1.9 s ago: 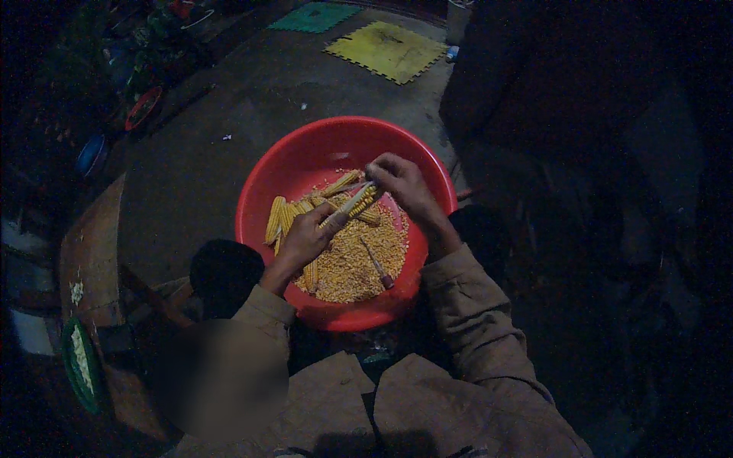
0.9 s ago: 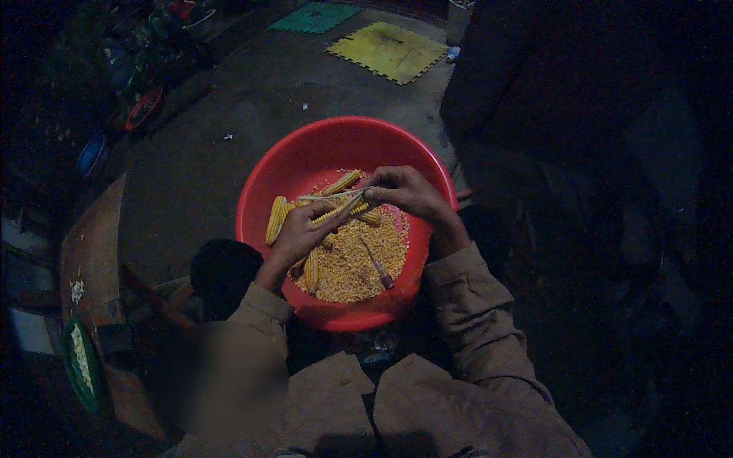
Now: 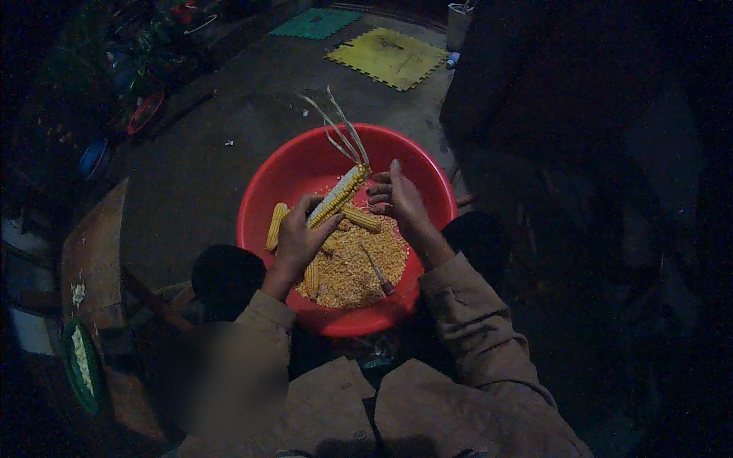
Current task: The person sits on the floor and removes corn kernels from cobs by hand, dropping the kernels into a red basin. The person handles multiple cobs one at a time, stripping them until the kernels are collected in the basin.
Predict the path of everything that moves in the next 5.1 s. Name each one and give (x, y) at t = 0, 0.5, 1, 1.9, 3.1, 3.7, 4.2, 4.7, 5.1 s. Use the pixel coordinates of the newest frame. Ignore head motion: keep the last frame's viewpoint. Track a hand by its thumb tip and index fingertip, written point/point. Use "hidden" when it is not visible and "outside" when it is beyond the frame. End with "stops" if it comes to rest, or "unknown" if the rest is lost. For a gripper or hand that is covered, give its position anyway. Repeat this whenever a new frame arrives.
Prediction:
corn cob with white core and husk strips: (338, 196) (349, 213) (345, 200) (345, 202) (349, 198) (343, 204) (355, 198) (356, 213) (359, 212)
left hand: (341, 220)/(326, 201) (352, 232)/(339, 216) (339, 219)/(336, 216) (345, 229)/(333, 210) (333, 204)/(349, 212) (323, 204)/(346, 220) (346, 207)/(354, 213) (343, 201)/(361, 223) (341, 203)/(358, 229)
right hand: (391, 165)/(376, 179) (373, 174)/(378, 175) (377, 167)/(371, 161) (376, 164)/(378, 176) (370, 166)/(355, 160) (368, 167)/(361, 173) (373, 168)/(362, 176) (376, 171)/(371, 173) (379, 168)/(378, 171)

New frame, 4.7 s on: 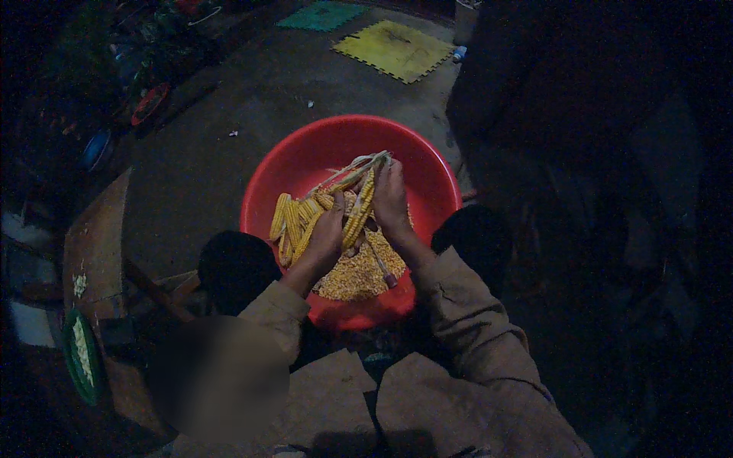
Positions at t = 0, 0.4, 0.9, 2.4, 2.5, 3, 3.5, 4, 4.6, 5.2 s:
corn cob with white core and husk strips: (361, 206) (363, 205) (371, 199) (372, 202) (375, 200) (377, 199) (381, 198) (380, 198) (374, 197) (367, 199)
left hand: (348, 195)/(366, 216) (346, 197)/(362, 222) (350, 199)/(363, 228) (352, 203)/(362, 230) (351, 203)/(363, 236) (351, 209)/(361, 238) (356, 208)/(370, 227) (352, 207)/(360, 232) (364, 194)/(378, 221) (359, 191)/(373, 215)
right hand: (381, 164)/(375, 167) (384, 162)/(382, 165) (398, 155)/(390, 161) (397, 155)/(392, 158) (401, 154)/(394, 157) (403, 155)/(397, 157) (410, 153)/(404, 156) (405, 156)/(398, 161) (389, 158)/(383, 161) (379, 159)/(373, 162)

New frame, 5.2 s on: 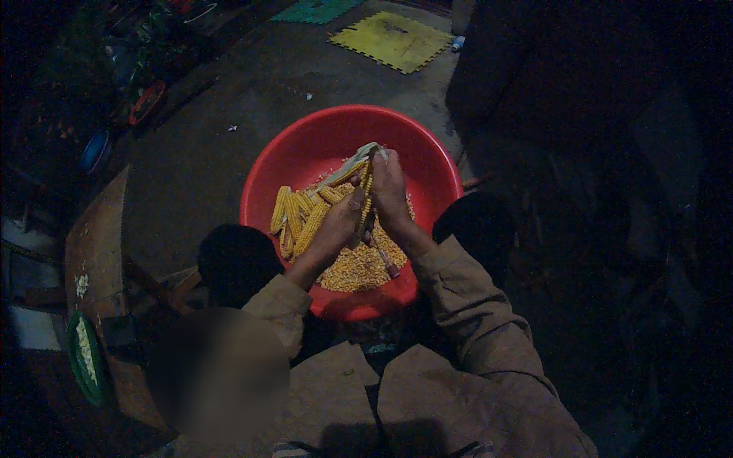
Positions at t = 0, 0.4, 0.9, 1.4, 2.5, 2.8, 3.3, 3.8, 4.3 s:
corn cob with white core and husk strips: (365, 195) (361, 193) (359, 202) (357, 195) (363, 191) (360, 190) (354, 204) (350, 197) (344, 200)
left hand: (356, 187)/(371, 211) (354, 192)/(363, 213) (351, 189)/(369, 212) (361, 199)/(365, 212) (369, 214)/(366, 222) (364, 198)/(367, 210) (358, 191)/(362, 201) (341, 178)/(356, 207) (330, 174)/(352, 204)
right hand: (377, 153)/(371, 156) (374, 158)/(367, 163) (377, 154)/(366, 161) (374, 151)/(359, 164) (388, 146)/(373, 154) (379, 152)/(367, 159) (366, 157)/(353, 164) (355, 171)/(347, 168) (350, 171)/(340, 172)

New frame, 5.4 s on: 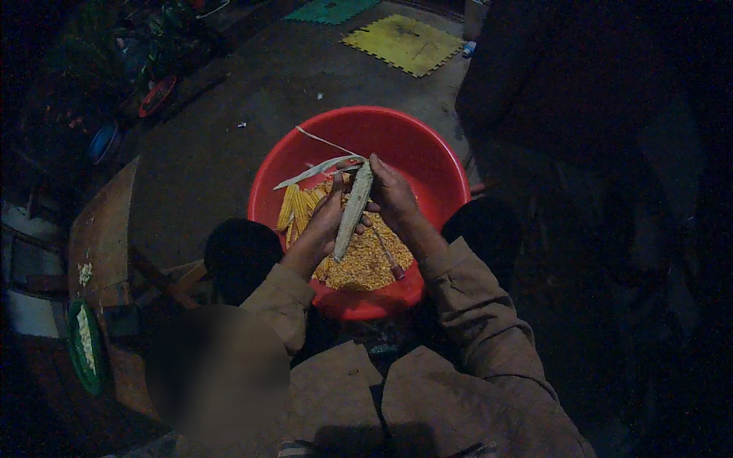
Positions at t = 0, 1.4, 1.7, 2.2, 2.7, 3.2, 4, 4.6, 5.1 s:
yellow corn cob with reddish core: hidden (371, 205) (374, 211) (318, 165) (327, 178) (334, 177) (343, 184) (352, 188) (356, 191)
left hand: (345, 179)/(366, 188) (319, 204)/(322, 206) (325, 200)/(329, 201) (292, 133)/(314, 137) (298, 134)/(323, 144) (312, 141)/(338, 149) (319, 147)/(358, 159) (332, 158)/(358, 161) (340, 162)/(364, 158)
right hand: (376, 157)/(354, 167) (375, 218)/(384, 211) (374, 223)/(383, 224) (336, 184)/(329, 177) (349, 183)/(340, 192) (342, 177)/(341, 165) (350, 174)/(342, 173) (358, 166)/(348, 171) (364, 160)/(348, 167)

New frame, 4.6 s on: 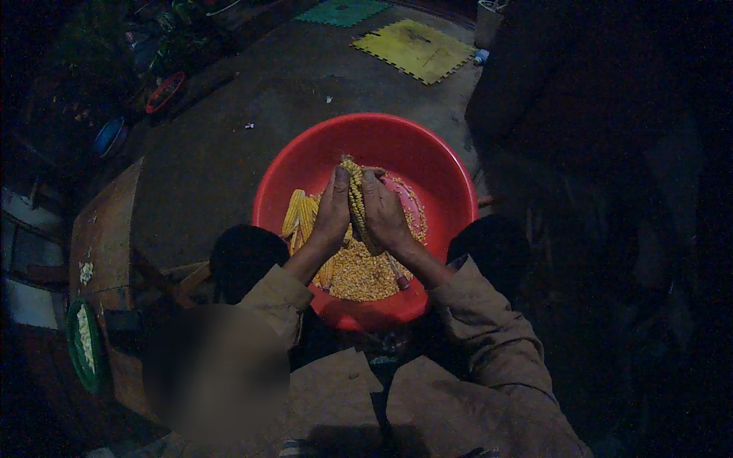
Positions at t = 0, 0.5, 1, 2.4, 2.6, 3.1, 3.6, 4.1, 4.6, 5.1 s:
yellow corn cob with reddish core: (357, 200) (362, 204) (371, 213) (337, 199) (340, 203) (333, 202) (333, 204) (333, 204) (341, 201) (354, 207)
left hand: (339, 169)/(365, 173) (347, 175)/(372, 170) (361, 183)/(374, 171) (327, 155)/(329, 161) (330, 156)/(329, 165) (323, 154)/(322, 164) (318, 151)/(328, 167) (314, 153)/(328, 168) (321, 160)/(343, 174) (335, 168)/(361, 173)
right hand: (365, 178)/(355, 183) (372, 173)/(355, 179) (376, 175)/(362, 192) (355, 200)/(346, 197) (358, 196)/(341, 208) (354, 206)/(346, 208) (342, 205)/(340, 198) (346, 204)/(343, 209) (347, 200)/(342, 195) (361, 185)/(355, 195)

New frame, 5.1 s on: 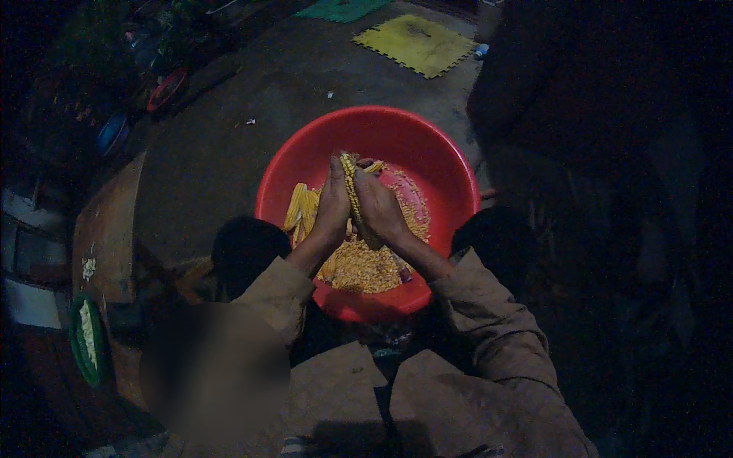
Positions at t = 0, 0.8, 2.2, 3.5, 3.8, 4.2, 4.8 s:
yellow corn cob with reddish core: (354, 198) (376, 205) (387, 183) (393, 187) (392, 187) (376, 177) (369, 163)
left hand: (335, 159)/(361, 164) (361, 186)/(388, 212) (387, 205)/(397, 205) (391, 197)/(394, 216) (393, 199)/(391, 216) (387, 196)/(384, 210) (347, 172)/(368, 200)
right hand: (361, 175)/(355, 186) (385, 156)/(380, 164) (406, 135)/(400, 138) (400, 137)/(405, 146) (401, 138)/(405, 148) (389, 142)/(381, 149) (356, 176)/(364, 159)

